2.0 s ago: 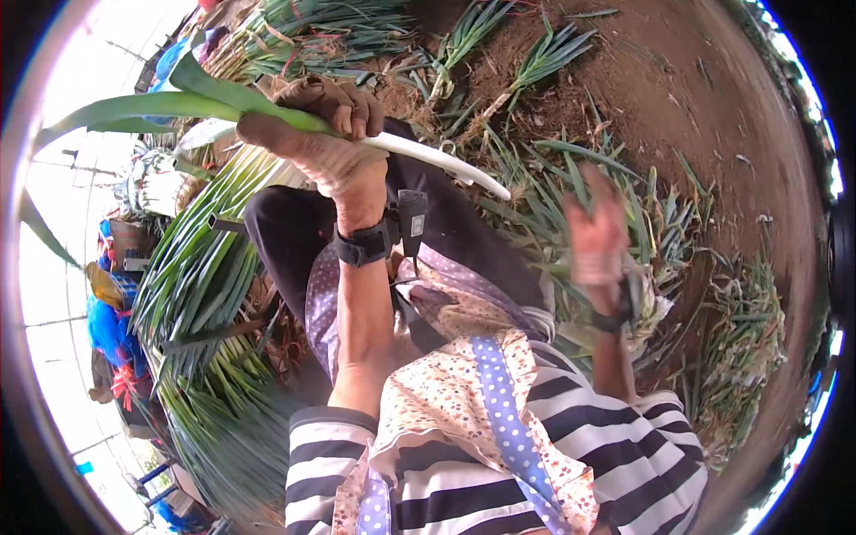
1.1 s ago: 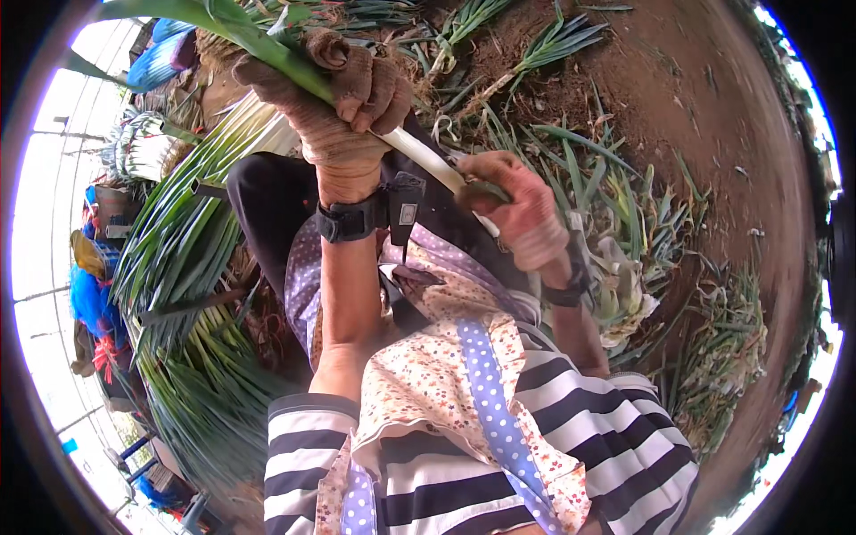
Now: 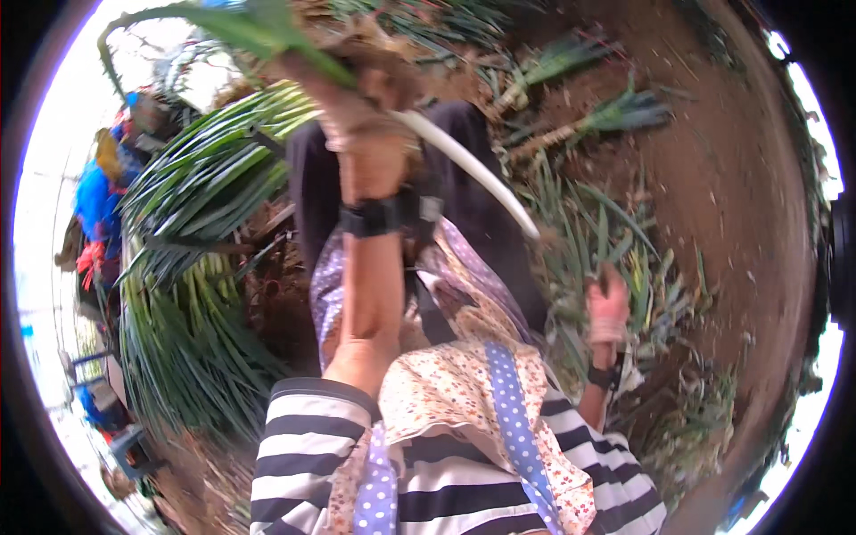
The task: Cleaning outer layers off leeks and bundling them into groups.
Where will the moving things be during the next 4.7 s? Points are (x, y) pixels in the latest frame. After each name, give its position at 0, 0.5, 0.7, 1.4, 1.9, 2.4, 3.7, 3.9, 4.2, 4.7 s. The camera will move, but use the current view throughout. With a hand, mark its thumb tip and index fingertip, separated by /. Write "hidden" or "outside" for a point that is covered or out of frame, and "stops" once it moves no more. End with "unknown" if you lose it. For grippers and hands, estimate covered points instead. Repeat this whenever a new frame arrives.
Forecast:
slender peeled leek: (361, 88) (283, 120) (164, 191) (134, 365) (98, 304) hidden hidden hidden hidden hidden
thick leafy leek: (583, 126) (583, 126) (583, 126) (583, 126) (583, 126) (583, 126) (618, 135) (645, 128) (631, 125) (568, 80)
left hand: (313, 96)/(333, 59) (227, 121)/(292, 89) (116, 234)/(128, 183) (117, 381)/(128, 372) (97, 304)/(109, 307) (390, 40)/(397, 33) (544, 66)/(548, 76) (570, 104)/(568, 114) (605, 127)/(603, 141) (572, 121)/(566, 113)
right hand: (588, 288)/(605, 266) (519, 234)/(531, 218) (567, 246)/(569, 240) (562, 248)/(565, 236) (571, 247)/(573, 234) (546, 246)/(549, 242) (590, 220)/(581, 217) (602, 281)/(599, 281) (594, 295)/(593, 282) (555, 223)/(558, 218)

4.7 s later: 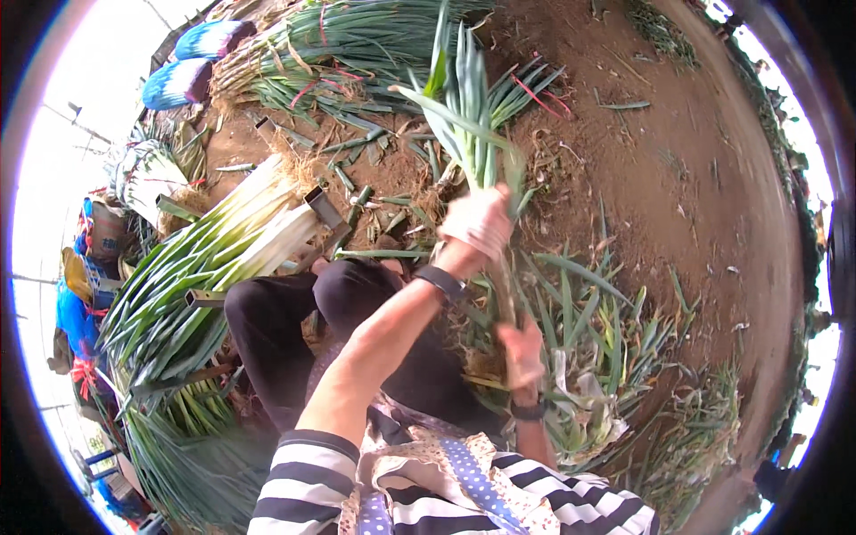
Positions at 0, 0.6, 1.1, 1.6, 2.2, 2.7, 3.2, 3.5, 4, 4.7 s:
thick leafy leek: (484, 187) (496, 231) (486, 208) (425, 180) (451, 173) (429, 187) (447, 201) (451, 206) (430, 189) (434, 205)
left hand: (506, 206)/(496, 198) (449, 158)/(464, 173) (463, 139)/(486, 146) (379, 119)/(408, 128) (428, 130)/(430, 131) (355, 131)/(429, 135) (383, 120)/(450, 155) (379, 118)/(436, 140) (378, 110)/(402, 128) (392, 136)/(396, 129)
right hand: (499, 327)/(504, 314) (540, 368)/(528, 338) (500, 205)/(506, 189) (553, 397)/(554, 393) (480, 182)/(491, 164) (499, 207)/(489, 203) (486, 280)/(487, 279) (522, 357)/(526, 359) (549, 355)/(564, 344) (510, 307)/(517, 308)

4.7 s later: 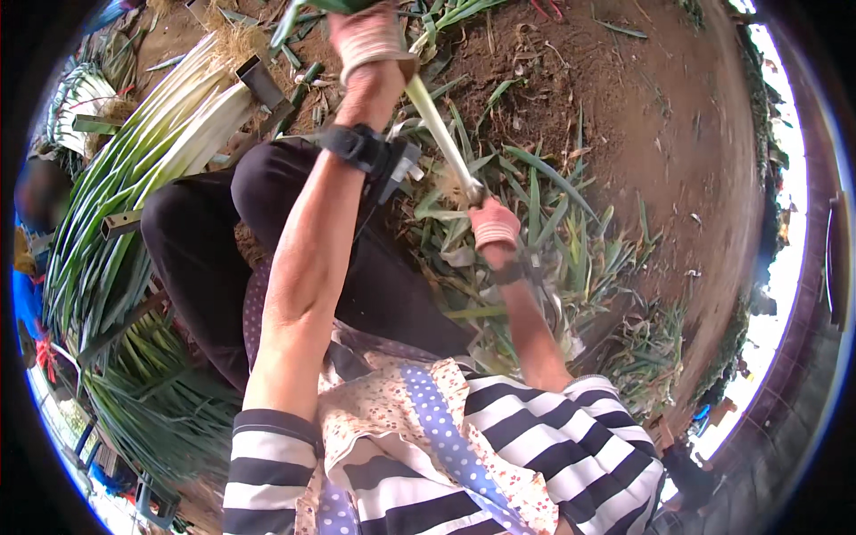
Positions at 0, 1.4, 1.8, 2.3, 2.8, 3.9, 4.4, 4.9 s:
thick leafy leek: (408, 74) (367, 43) (400, 51) (467, 29) outside (191, 166) (209, 148) (191, 175)
right hand: (476, 204)/(482, 206) (538, 264)/(569, 238) (482, 219)/(498, 208) (571, 219)/(591, 193) (436, 76)/(430, 38) (245, 80)/(240, 77) (254, 89)/(242, 82) (241, 98)/(245, 85)

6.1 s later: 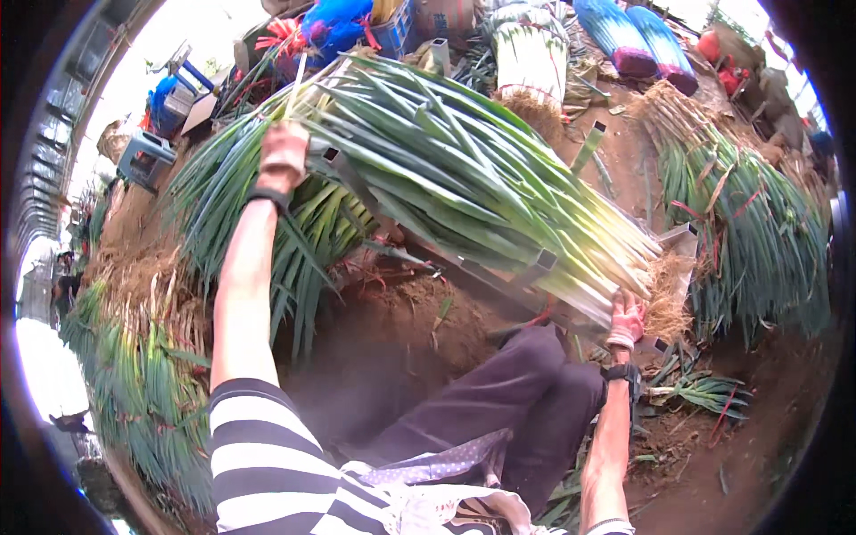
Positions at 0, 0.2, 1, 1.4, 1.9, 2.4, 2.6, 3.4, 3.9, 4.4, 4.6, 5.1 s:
leek with a drooping outer leaf: (679, 388) (679, 388) (679, 388) (679, 388) (679, 388) (679, 388) (679, 388) (702, 416) (712, 454) (716, 451) (716, 476) outside
red tie string: (724, 411) (724, 411) (724, 411) (724, 411) (724, 411) (724, 411) (724, 411) (724, 411) (724, 411) (724, 411) (730, 431) (745, 470)
left hand: (313, 141)/(317, 134) (308, 165)/(307, 164) (429, 118)/(395, 117) (479, 146)/(473, 118) (534, 231)/(537, 222) (510, 167)/(492, 145) (607, 189)/(596, 173) (698, 411)/(680, 438) (708, 395)/(698, 414) (708, 406)/(696, 425) (712, 417)/(700, 430) (693, 471)/(682, 474)
right hand: (623, 300)/(628, 297) (620, 300)/(625, 296) (617, 299)/(623, 295) (609, 298)/(616, 292) (612, 296)/(618, 290) (589, 478)/(589, 478) (588, 465)/(584, 466) (642, 396)/(639, 399) (598, 456)/(605, 458) (629, 434)/(628, 436) (617, 469)/(614, 466) outside

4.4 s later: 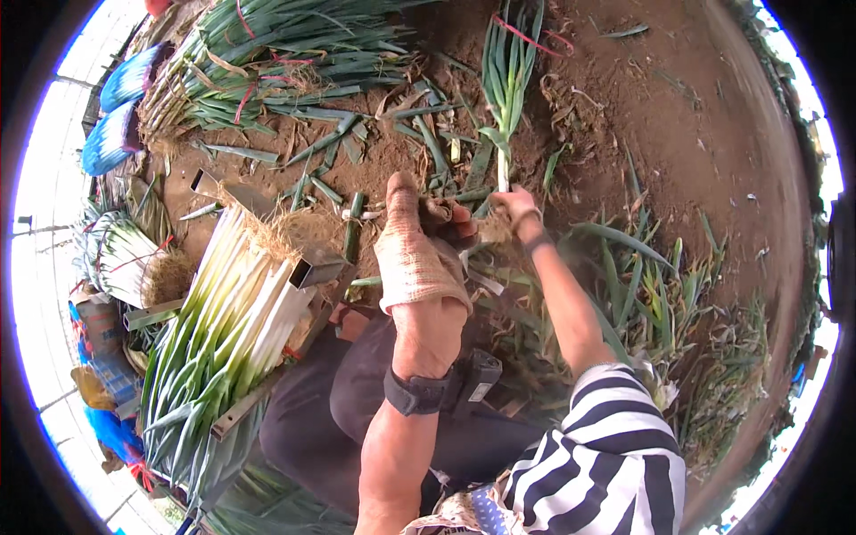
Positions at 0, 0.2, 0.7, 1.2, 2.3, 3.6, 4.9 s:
leek with a drooping outer leaf: (504, 134) (550, 174) (701, 359) (695, 395) (473, 244) (450, 320) (442, 238)
red tie string: (532, 37) (528, 33) (519, 51) stops
left hand: (388, 184)/(422, 208) (413, 169)/(441, 187) (546, 163)/(548, 178) (392, 165)/(433, 182) (351, 186)/(460, 161) (426, 152)/(426, 156) (371, 147)/(388, 153)
right hand: (492, 198)/(498, 194) (534, 227)/(530, 227) (631, 382)/(640, 352) (637, 387)/(643, 355) (567, 297)/(576, 293) (510, 235)/(506, 183) (551, 343)/(544, 339)

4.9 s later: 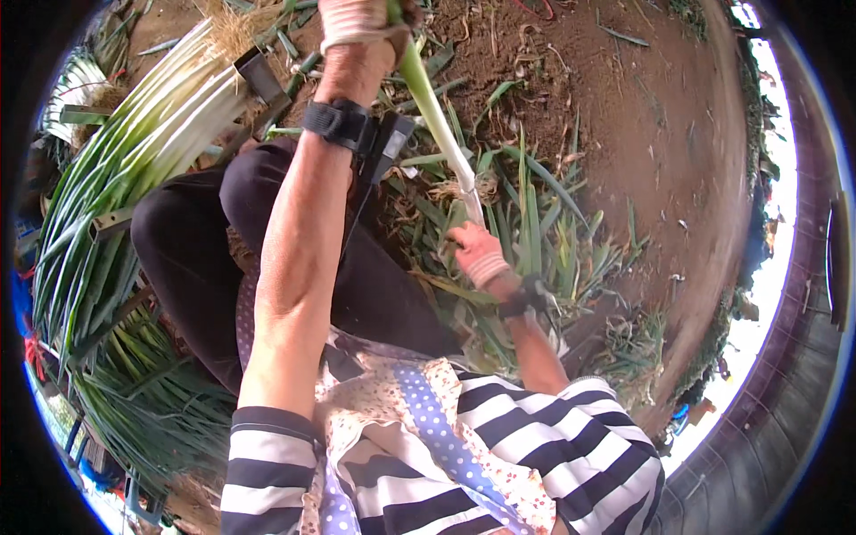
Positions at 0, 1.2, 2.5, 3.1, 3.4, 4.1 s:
leek with a drooping outer leaf: (404, 53) (386, 45) (470, 138) (72, 144) (118, 135) (123, 151)
right hand: (459, 244)/(452, 237) (518, 324)/(525, 313) (563, 292)/(558, 267) (181, 41)/(178, 25) (196, 50)/(200, 40) (198, 88)/(193, 82)

